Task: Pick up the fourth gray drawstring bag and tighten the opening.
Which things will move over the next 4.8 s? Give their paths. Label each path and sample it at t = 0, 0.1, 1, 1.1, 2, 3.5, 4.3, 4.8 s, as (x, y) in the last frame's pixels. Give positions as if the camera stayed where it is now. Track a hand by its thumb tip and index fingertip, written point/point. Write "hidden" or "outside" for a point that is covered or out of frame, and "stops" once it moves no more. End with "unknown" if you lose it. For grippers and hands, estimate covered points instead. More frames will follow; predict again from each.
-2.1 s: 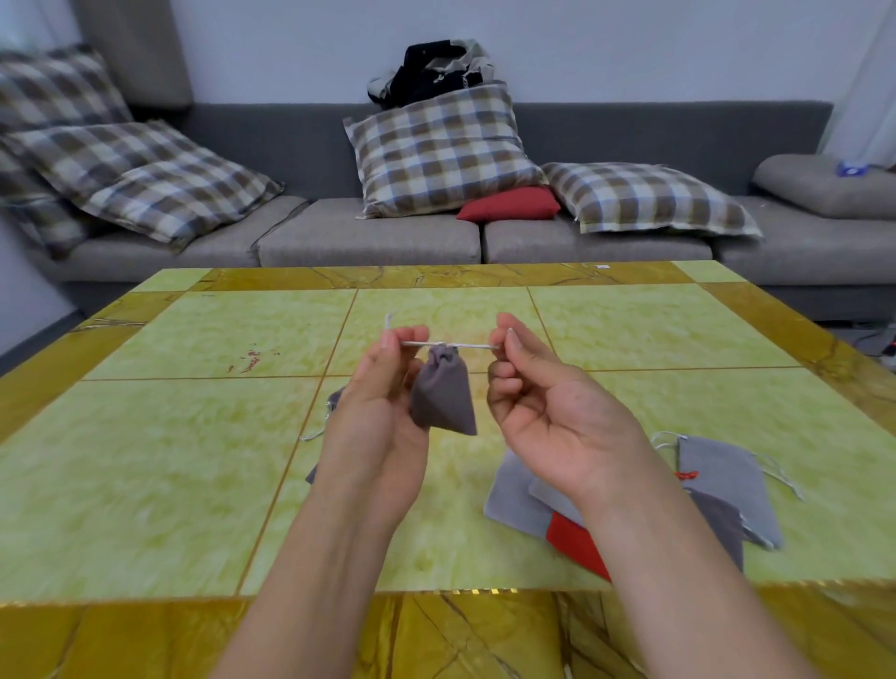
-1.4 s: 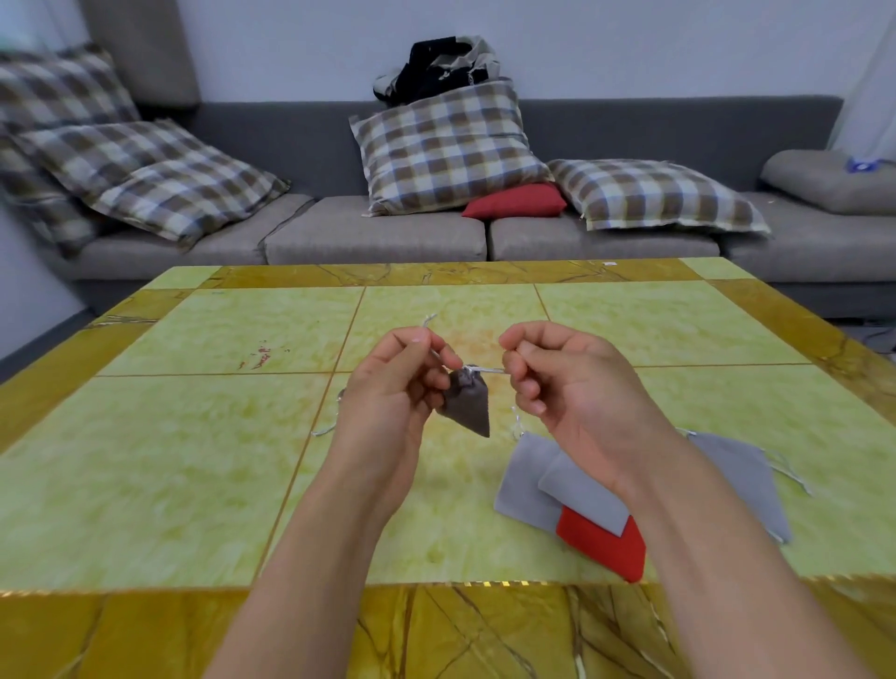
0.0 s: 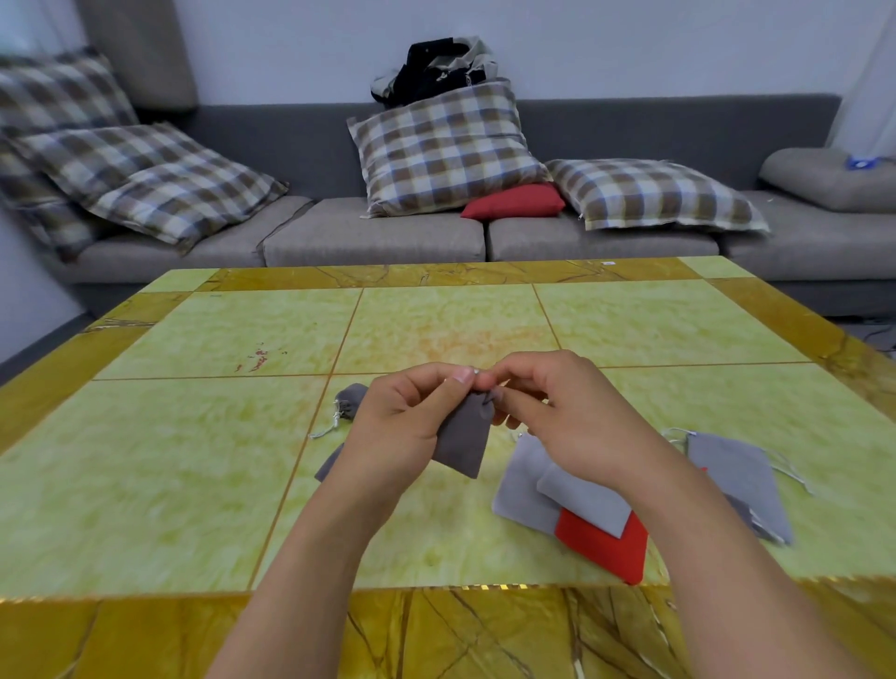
small dark gray drawstring bag: (463, 434) (463, 435) (467, 449) (466, 458) (460, 448) (540, 452) (519, 440) (515, 434)
left hand: (465, 371)/(490, 384) (465, 373)/(485, 381) (479, 393)/(498, 414) (482, 402)/(498, 422) (472, 393)/(461, 371) (504, 404)/(491, 376) (494, 387)/(484, 369) (484, 378)/(484, 366)
right hand: (493, 390)/(479, 400) (492, 394)/(467, 396) (487, 406)/(492, 403) (487, 410)/(493, 413) (485, 406)/(484, 410) (489, 385)/(497, 385) (502, 391)/(501, 372) (498, 361)/(488, 378)

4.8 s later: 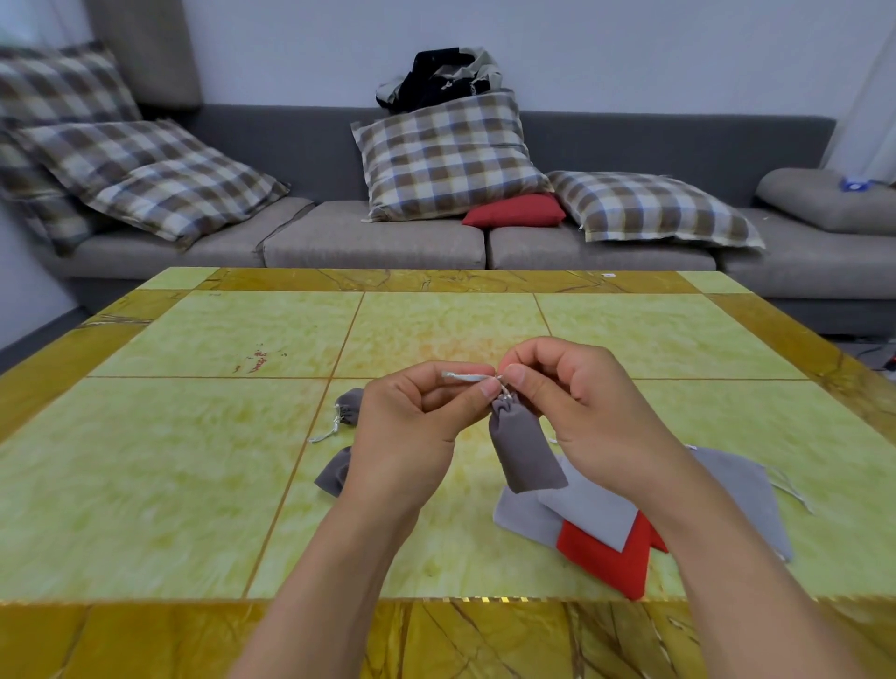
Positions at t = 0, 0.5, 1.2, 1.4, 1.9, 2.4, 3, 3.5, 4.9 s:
small dark gray drawstring bag: (522, 445) (508, 439) (516, 469) (511, 471) (513, 438) stops
left hand: (492, 387)/(493, 376) (488, 387)/(491, 382) (506, 410)/(488, 376) (513, 418)/(490, 366) (494, 385)/(484, 352) (490, 379)/(491, 366) (488, 375)/(495, 367) (493, 392)/(502, 378) (483, 394)/(499, 382)
right hand: (506, 371)/(496, 387) (498, 367)/(491, 383) (475, 409)/(473, 379) (484, 406)/(479, 389) (507, 383)/(502, 385) (495, 396)/(494, 389) (503, 378)/(489, 393) (497, 386)/(488, 408) (499, 374)/(474, 394)

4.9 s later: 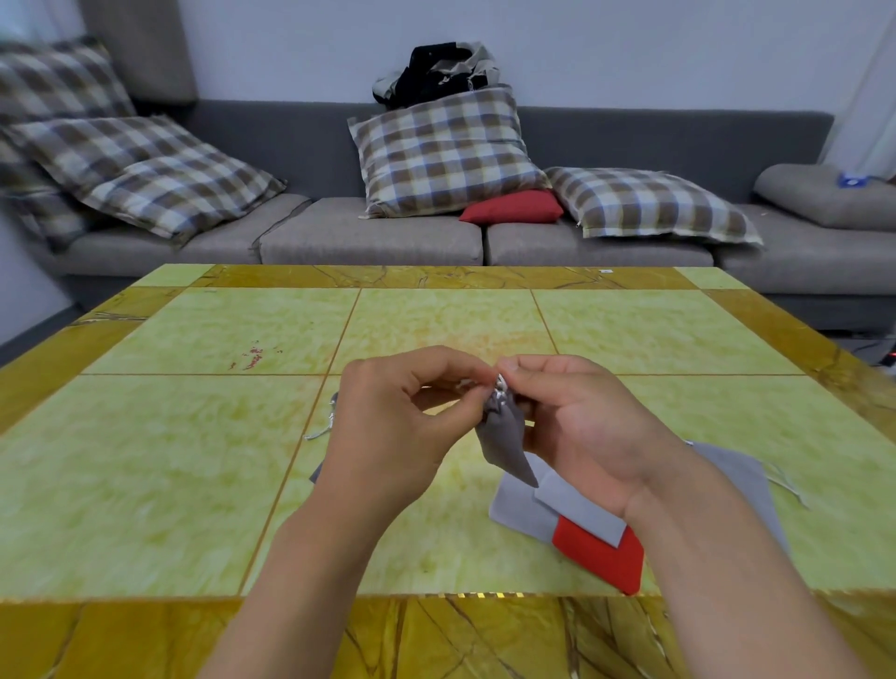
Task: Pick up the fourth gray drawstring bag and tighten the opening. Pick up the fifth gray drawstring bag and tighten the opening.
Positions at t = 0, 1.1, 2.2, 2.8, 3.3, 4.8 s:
small dark gray drawstring bag: (503, 435) (516, 464) (499, 412) (469, 394) (466, 405) (322, 436)
small dark gray drawstring bag: hidden hidden (726, 532) (726, 532) (726, 532) (542, 411)
left hand: (478, 389)/(493, 377) (487, 399)/(488, 407) (459, 353)/(469, 356) (433, 334)/(462, 349) (483, 393)/(478, 387) (519, 359)/(573, 392)
right hand: (494, 369)/(468, 389) (477, 396)/(474, 408) (495, 337)/(487, 366) (492, 332)/(482, 357) (488, 367)/(475, 383) (538, 377)/(539, 349)

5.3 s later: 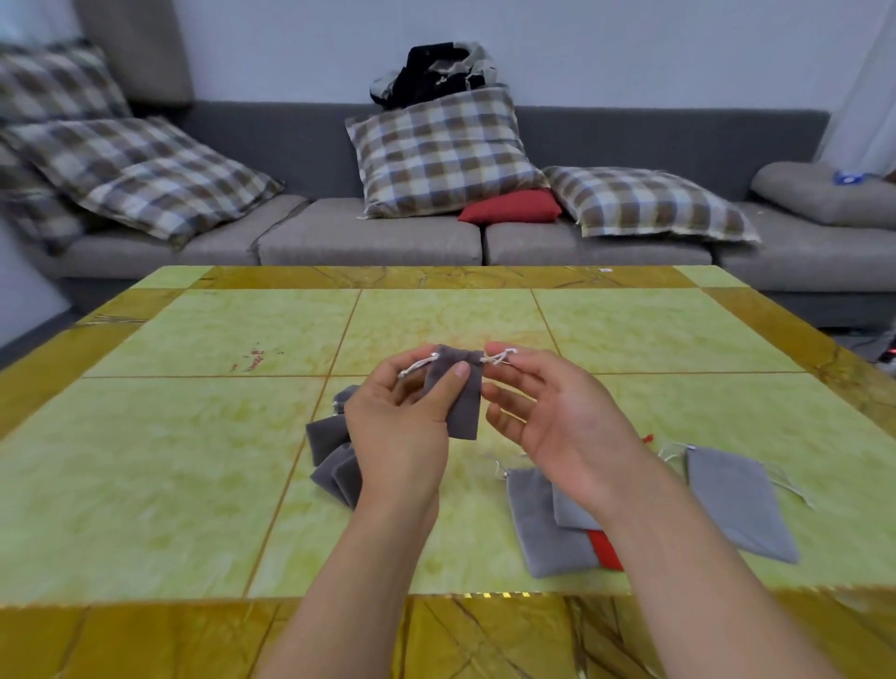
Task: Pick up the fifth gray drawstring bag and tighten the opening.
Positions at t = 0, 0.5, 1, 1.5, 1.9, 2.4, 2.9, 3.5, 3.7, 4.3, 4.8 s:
small dark gray drawstring bag: (456, 393) (468, 380) (470, 383) (500, 373) (488, 400) (515, 452) (524, 470) (484, 430) (515, 444) (493, 424) (501, 378)
left hand: (467, 366)/(443, 349) (433, 340)/(455, 338) (390, 341)/(406, 337) (390, 322)/(403, 319) (413, 319)/(443, 313) (490, 363)/(496, 402) (513, 378)/(527, 411) (483, 379)/(494, 378) (491, 386)/(495, 373) (473, 360)/(482, 343) (424, 326)/(456, 324)
right hand: (501, 357)/(483, 349) (509, 340)/(491, 339) (530, 324)/(514, 326) (554, 311)/(542, 316) (536, 315)/(510, 324) (491, 357)/(470, 352) (501, 364)/(497, 366) (487, 408)/(487, 388) (490, 402)/(506, 410) (489, 363)/(463, 346) (528, 327)/(521, 303)

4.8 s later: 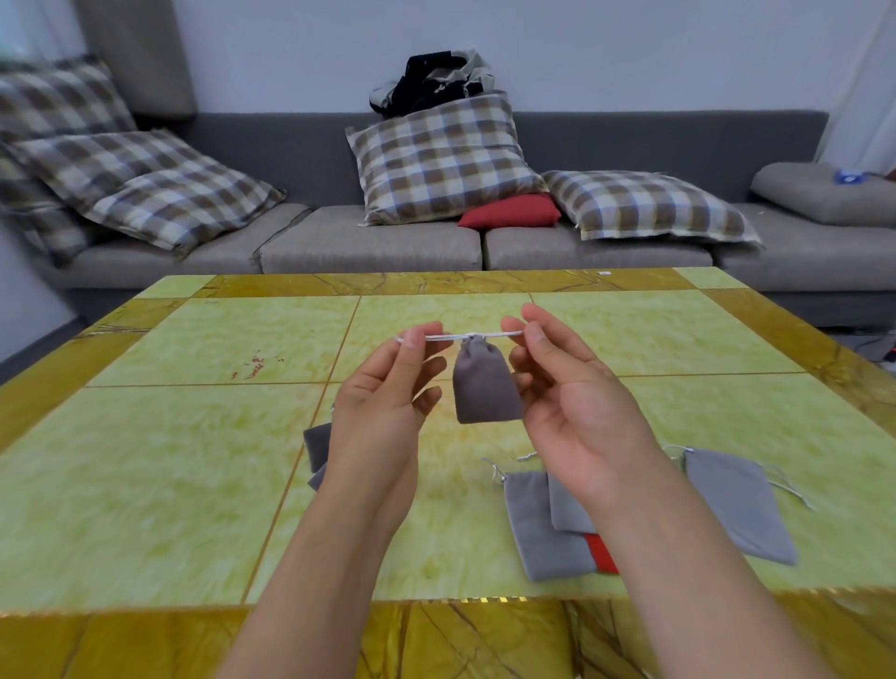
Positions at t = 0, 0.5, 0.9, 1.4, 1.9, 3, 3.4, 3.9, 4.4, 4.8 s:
small dark gray drawstring bag: (484, 384) (465, 307) (473, 406) (488, 427) (465, 424) (442, 461) (454, 459) (459, 443) (438, 438) (449, 450)
left hand: (417, 332)/(448, 330) (390, 327)/(410, 337) (433, 354)/(452, 358) (473, 412)/(471, 429) (478, 387)/(488, 412) (469, 388)/(468, 408) (465, 404)/(467, 408) (465, 383)/(476, 388) (455, 371)/(448, 374) (461, 393)/(448, 364)
right hand: (520, 332)/(513, 309) (525, 339)/(510, 315) (478, 394)/(478, 373) (487, 411)/(480, 398) (479, 407)/(486, 422) (472, 406)/(472, 398) (478, 389)/(479, 393) (477, 368)/(476, 382) (461, 367)/(453, 371) (474, 398)/(474, 405)

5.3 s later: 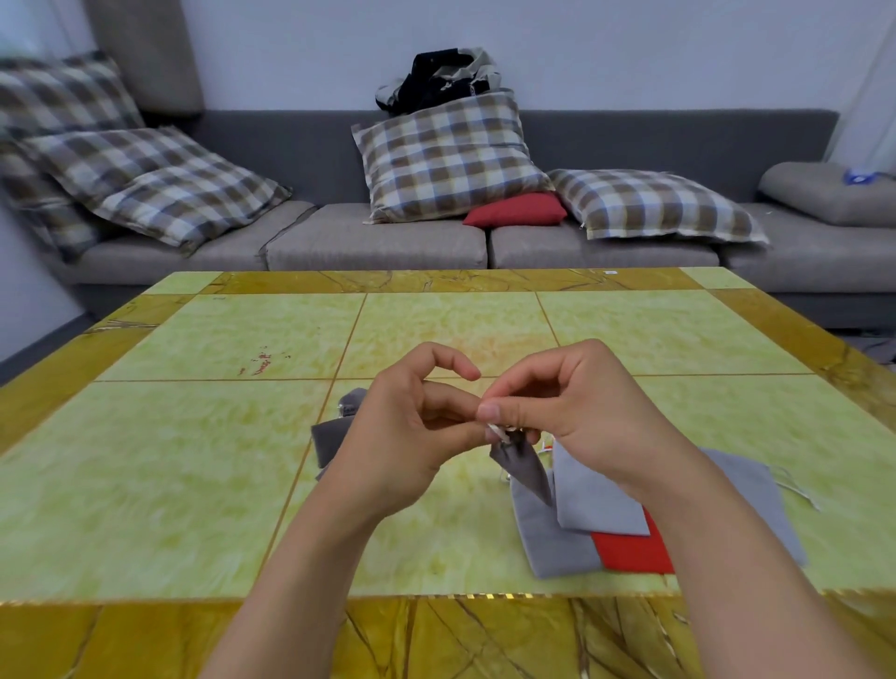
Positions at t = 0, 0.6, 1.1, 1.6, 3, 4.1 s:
small dark gray drawstring bag: (522, 463) (513, 458) (510, 462) (505, 436) (522, 482) (542, 437)
left hand: (497, 427)/(473, 379) (506, 412)/(484, 379) (514, 418)/(526, 383) (504, 392)/(501, 360) (512, 404)/(515, 365) (513, 387)/(525, 379)
right hand: (479, 414)/(483, 412) (495, 398)/(492, 405) (514, 407)/(515, 414) (518, 396)/(506, 384) (510, 386)/(508, 401) (512, 390)/(510, 396)

